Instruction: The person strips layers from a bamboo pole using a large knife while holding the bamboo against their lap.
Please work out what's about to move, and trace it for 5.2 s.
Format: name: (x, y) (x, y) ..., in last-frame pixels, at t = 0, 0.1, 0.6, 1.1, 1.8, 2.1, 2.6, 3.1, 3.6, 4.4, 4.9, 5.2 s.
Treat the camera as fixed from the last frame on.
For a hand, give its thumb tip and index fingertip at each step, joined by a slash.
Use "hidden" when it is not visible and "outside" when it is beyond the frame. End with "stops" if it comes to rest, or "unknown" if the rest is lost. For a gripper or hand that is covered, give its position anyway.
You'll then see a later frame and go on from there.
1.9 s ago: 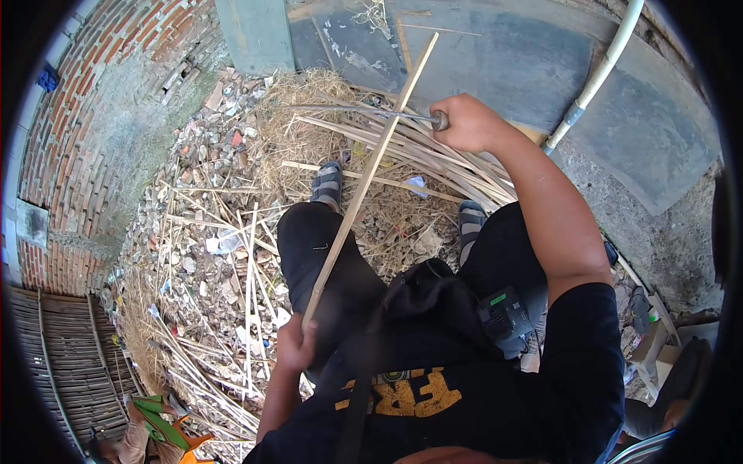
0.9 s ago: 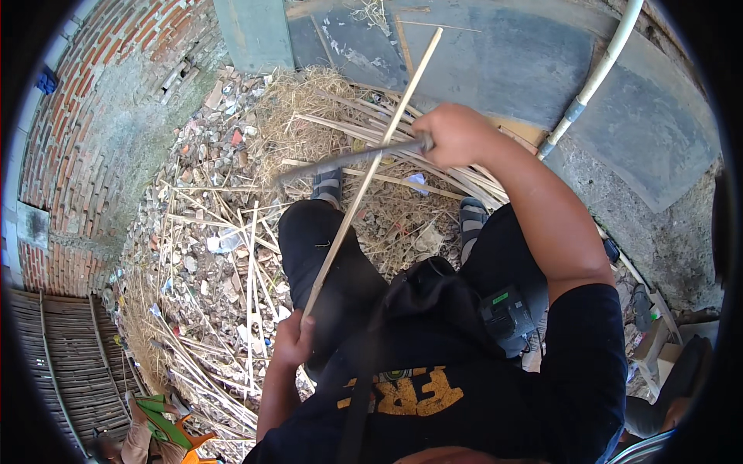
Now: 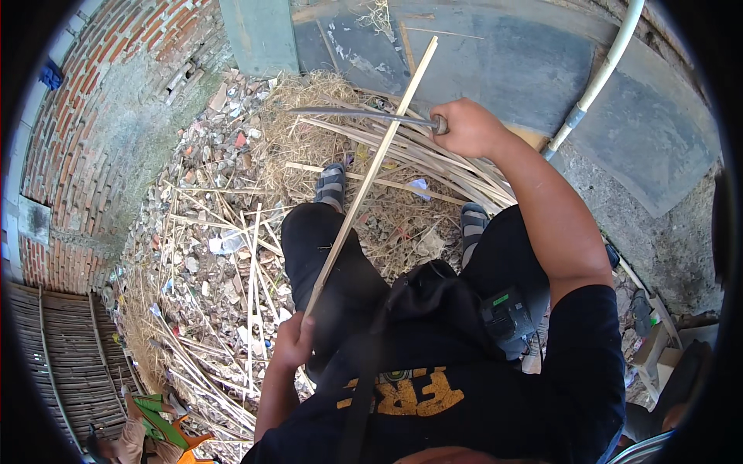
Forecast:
long bamboo strip: (369, 177) (371, 177) (362, 174) (371, 180) (359, 198) (375, 194) (383, 188) (378, 183) (371, 180) stops
large knife (machete): (374, 115) (364, 136) (362, 117) (357, 111) (364, 134) (359, 157) (371, 148) (370, 135) (383, 112) (370, 135) (374, 122) (364, 156)
left hand: (311, 317)/(308, 329) (311, 317)/(308, 329) (308, 319)/(307, 329) (315, 325)/(306, 329) (299, 359)/(293, 362) (315, 342)/(312, 350) (311, 337)/(313, 349) (315, 336)/(314, 348) (315, 337)/(316, 341) stops
right hand: (439, 140)/(435, 126) (430, 145)/(433, 134) (427, 140)/(425, 126) (414, 165)/(417, 153) (422, 162)/(425, 141) (425, 166)/(428, 150) (434, 157)/(441, 144) (433, 149)/(436, 137) (438, 142)/(439, 127) (432, 150)/(433, 136) (438, 150)/(436, 132) (432, 160)/(433, 148)

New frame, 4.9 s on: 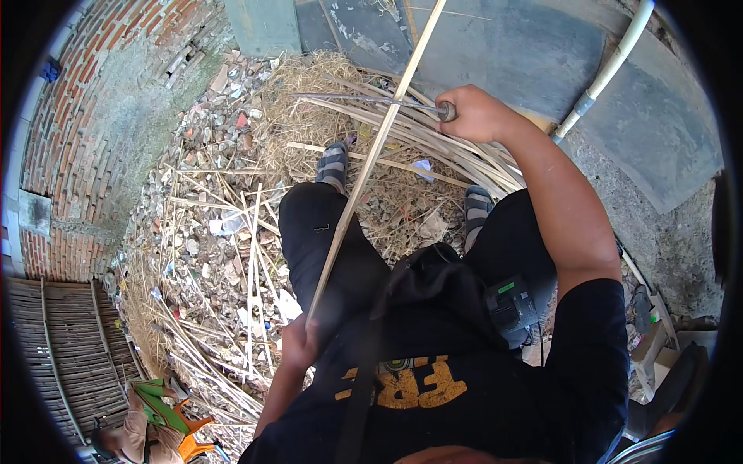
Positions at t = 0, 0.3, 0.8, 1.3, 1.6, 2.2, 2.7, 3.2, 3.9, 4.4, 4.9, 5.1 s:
large knife (machete): (376, 100) (366, 134) (359, 134) (366, 137) (375, 95) (384, 84) (383, 87) (363, 131) (373, 106) (378, 106) (378, 117) (392, 64)
right hand: (442, 129)/(440, 112) (435, 139)/(437, 127) (429, 138)/(434, 126) (436, 135)/(437, 119) (439, 120)/(439, 107) (446, 114)/(446, 101) (443, 115)/(446, 103) (438, 134)/(437, 124) (440, 125)/(439, 113) (439, 122)/(440, 110) (440, 125)/(441, 113) (446, 104)/(451, 94)

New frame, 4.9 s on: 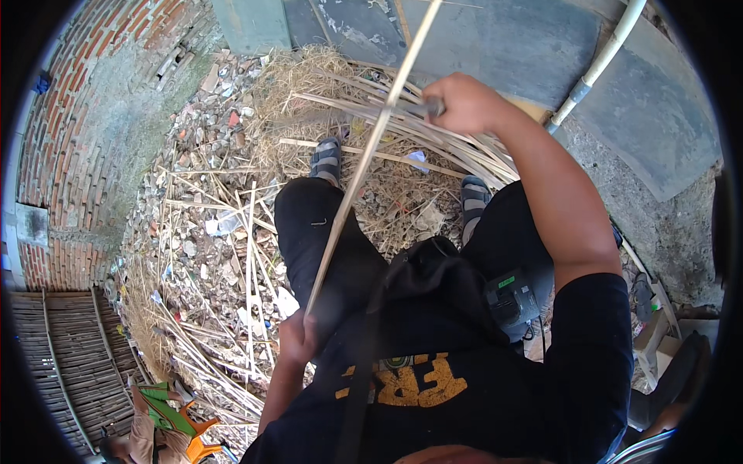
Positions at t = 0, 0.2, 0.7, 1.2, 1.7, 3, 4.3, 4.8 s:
long bamboo strip: (367, 154) (361, 148) (359, 150) (355, 147) (355, 147) (363, 151) (366, 130) (361, 130)
large knife (machete): (369, 110) (382, 55) (368, 98) (365, 65) (388, 38) (354, 113) (352, 144) (348, 111)
right hand: (432, 116)/(434, 104) (439, 94)/(443, 84) (438, 114)/(435, 105) (438, 91)/(430, 77) (446, 72)/(447, 59) (432, 109)/(428, 96) (435, 124)/(434, 113) (435, 111)/(431, 99)

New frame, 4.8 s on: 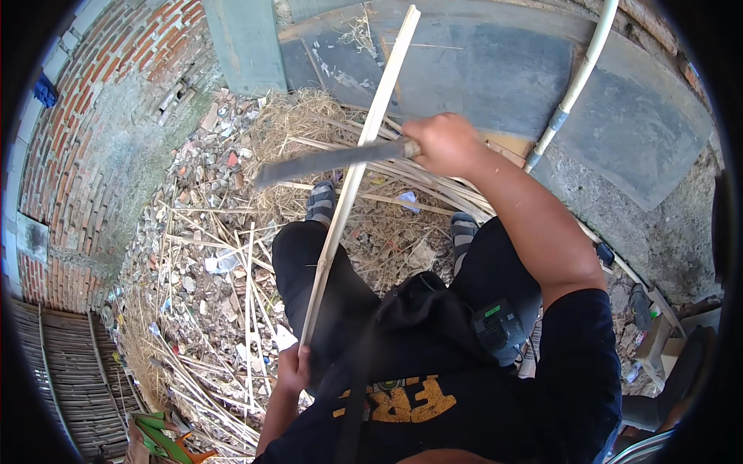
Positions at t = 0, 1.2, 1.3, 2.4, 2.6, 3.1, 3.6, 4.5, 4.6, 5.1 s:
long bamboo strip: (355, 174) (358, 184) (358, 184) (351, 185) (358, 189) (351, 191) (350, 192) (358, 189) stops
large knife (machete): (342, 158) (341, 187) (347, 173) (337, 178) (334, 216) (342, 160) (355, 150) (343, 183) (344, 176) (330, 182)
right hand: (421, 155)/(418, 144) (417, 171)/(415, 164) (417, 173)/(416, 165) (414, 180)/(410, 173) (408, 195)/(403, 187) (412, 173)/(410, 162) (416, 163)/(413, 152) (421, 181)/(413, 174) (420, 182)/(412, 178) (405, 181)/(400, 172)

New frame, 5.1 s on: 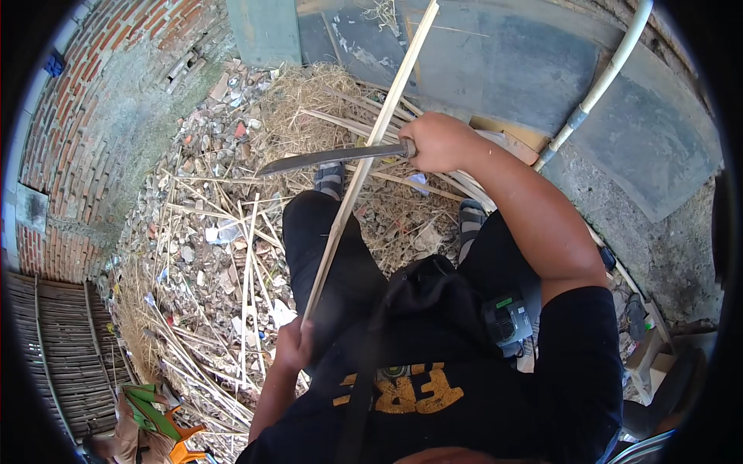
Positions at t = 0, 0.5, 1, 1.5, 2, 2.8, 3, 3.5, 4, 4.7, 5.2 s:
large knife (machete): (342, 154) (345, 143) (344, 143) (350, 138) (367, 103) (350, 179) (365, 96) (353, 150) (344, 166) (351, 147) (358, 122)
right hand: (420, 159)/(416, 150) (422, 155)/(417, 147) (423, 158)/(418, 148) (427, 151)/(425, 141) (442, 134)/(437, 126) (428, 161)/(418, 153) (431, 126)/(432, 115) (431, 149)/(427, 140) (431, 158)/(419, 147) (430, 150)/(425, 141) (434, 142)/(428, 132)

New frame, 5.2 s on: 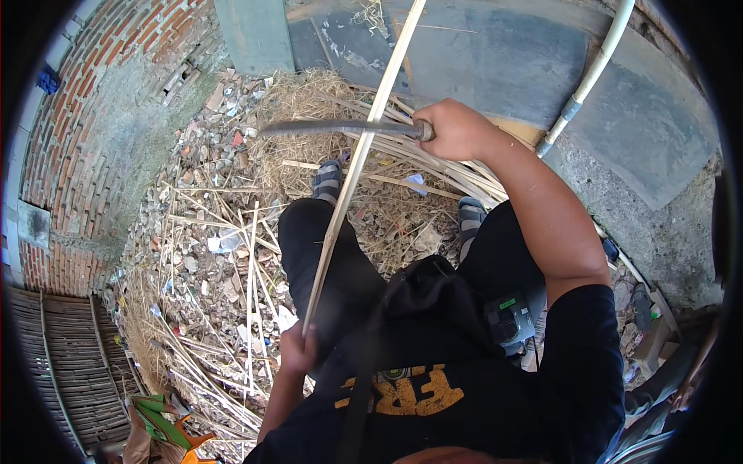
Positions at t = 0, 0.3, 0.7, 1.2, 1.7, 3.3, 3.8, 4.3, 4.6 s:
large knife (machete): (352, 126) (347, 150) (341, 152) (342, 144) (371, 93) (342, 166) (347, 167) (345, 170) (355, 113)
right hand: (428, 143)/(422, 133) (426, 149)/(422, 141) (420, 159)/(414, 147) (417, 159)/(416, 147) (438, 130)/(435, 119) (425, 158)/(414, 148) (430, 156)/(420, 148) (426, 164)/(416, 155) (428, 134)/(424, 123)

